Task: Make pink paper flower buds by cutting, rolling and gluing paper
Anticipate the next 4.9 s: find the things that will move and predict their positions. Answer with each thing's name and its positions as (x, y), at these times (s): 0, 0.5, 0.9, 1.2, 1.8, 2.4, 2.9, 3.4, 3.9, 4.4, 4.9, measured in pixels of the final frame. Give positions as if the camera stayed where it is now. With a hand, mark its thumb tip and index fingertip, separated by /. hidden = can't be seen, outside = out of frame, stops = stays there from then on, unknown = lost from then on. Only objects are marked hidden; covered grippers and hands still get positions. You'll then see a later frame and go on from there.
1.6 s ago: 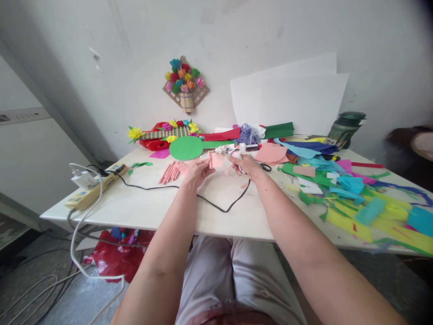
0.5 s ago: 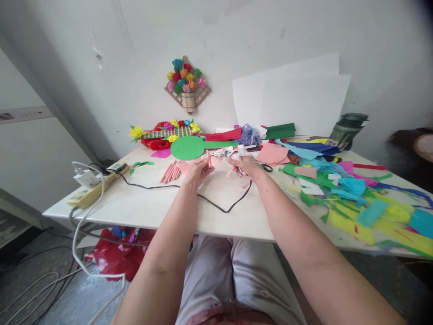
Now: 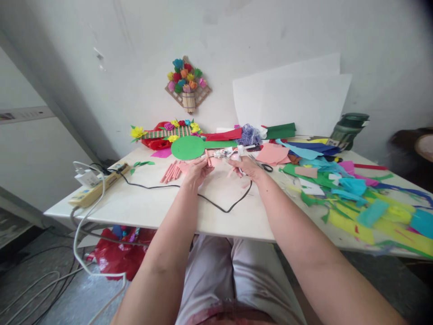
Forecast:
white hot glue gun: (231, 153) (231, 154) (230, 155) (229, 156) (228, 158) (231, 155) (230, 156) (230, 157) (232, 155) (241, 150) (234, 163)
right hand: (225, 161)/(234, 166) (225, 162)/(235, 168) (225, 163)/(235, 169) (225, 164)/(234, 170) (224, 165)/(235, 171) (226, 163)/(232, 169) (225, 164)/(234, 169) (225, 165)/(234, 169) (226, 163)/(235, 168) (236, 157)/(240, 160) (235, 168)/(239, 165)

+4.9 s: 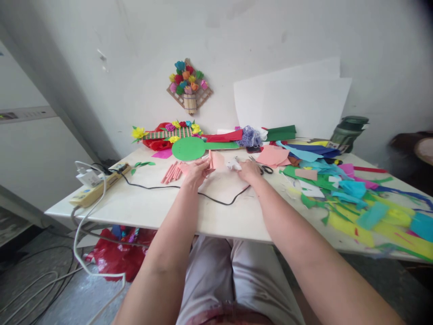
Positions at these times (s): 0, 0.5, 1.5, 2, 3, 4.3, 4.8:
left hand: (211, 160)/(211, 159) (216, 162)/(217, 163) (221, 164)/(221, 165) (221, 165)/(221, 165) (218, 160)/(218, 159) (217, 159)/(218, 162) (218, 160)/(218, 164)
right hand: (236, 169)/(239, 166) (224, 155)/(225, 166) (224, 158)/(229, 166) (222, 159)/(224, 164) (216, 166)/(218, 165) (215, 166)/(220, 171) (215, 166)/(219, 174)

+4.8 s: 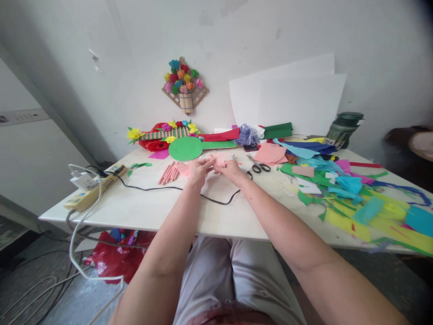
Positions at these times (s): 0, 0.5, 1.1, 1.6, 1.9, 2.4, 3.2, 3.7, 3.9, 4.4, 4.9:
partly rolled pink paper: (218, 161) (218, 161) (218, 163) (217, 163) (217, 164) (218, 164) (225, 153) (234, 149) (234, 148) (231, 150) (225, 156)
left hand: (215, 160)/(215, 164) (214, 159)/(215, 164) (214, 160)/(215, 162) (212, 159)/(213, 160) (212, 159)/(212, 161) (214, 160)/(214, 161) (211, 152)/(223, 162) (216, 156)/(225, 168) (213, 155)/(224, 168) (218, 161)/(220, 163) (222, 165)/(218, 158)
right hand: (212, 166)/(216, 173) (214, 164)/(219, 170) (212, 166)/(216, 172) (211, 169)/(216, 173) (211, 170)/(216, 175) (213, 167)/(217, 173) (221, 157)/(221, 161) (228, 152)/(227, 154) (229, 151)/(229, 154) (225, 153)/(225, 154) (220, 158)/(219, 158)

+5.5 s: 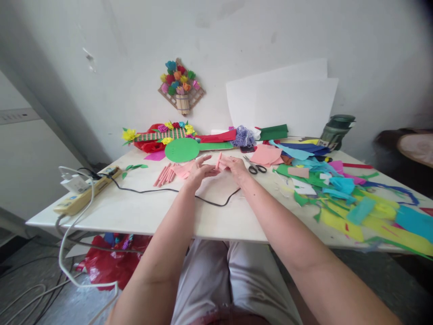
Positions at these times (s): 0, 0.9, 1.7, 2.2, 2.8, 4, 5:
partly rolled pink paper: (222, 162) (219, 169) (213, 162) (213, 163) (214, 162) (203, 156) (200, 155)
black-handled scissors: (254, 167) (254, 167) (254, 167) (254, 167) (254, 167) (250, 164) (236, 154)
left hand: (215, 167)/(212, 156) (216, 167)/(213, 163) (208, 163)/(204, 157) (211, 163)/(211, 159) (211, 165)/(210, 164) (202, 160)/(197, 158) (199, 159)/(192, 160)
right hand: (219, 160)/(222, 163) (216, 164)/(221, 168) (213, 166)/(216, 170) (215, 164)/(217, 167) (216, 164)/(219, 167) (252, 169)/(258, 163) (233, 157)/(234, 154)

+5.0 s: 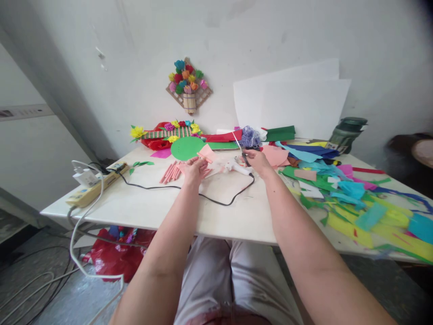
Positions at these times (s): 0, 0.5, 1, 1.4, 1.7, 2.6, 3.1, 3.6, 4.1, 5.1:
black-handled scissors: (243, 153) (234, 166) (230, 169) (229, 170) (228, 170) (227, 169) (226, 168) stops
right hand: (239, 157)/(240, 154) (234, 173)/(232, 168) (228, 176)/(226, 172) (226, 176)/(224, 173) (224, 176)/(224, 174) (222, 174)/(222, 173) stops

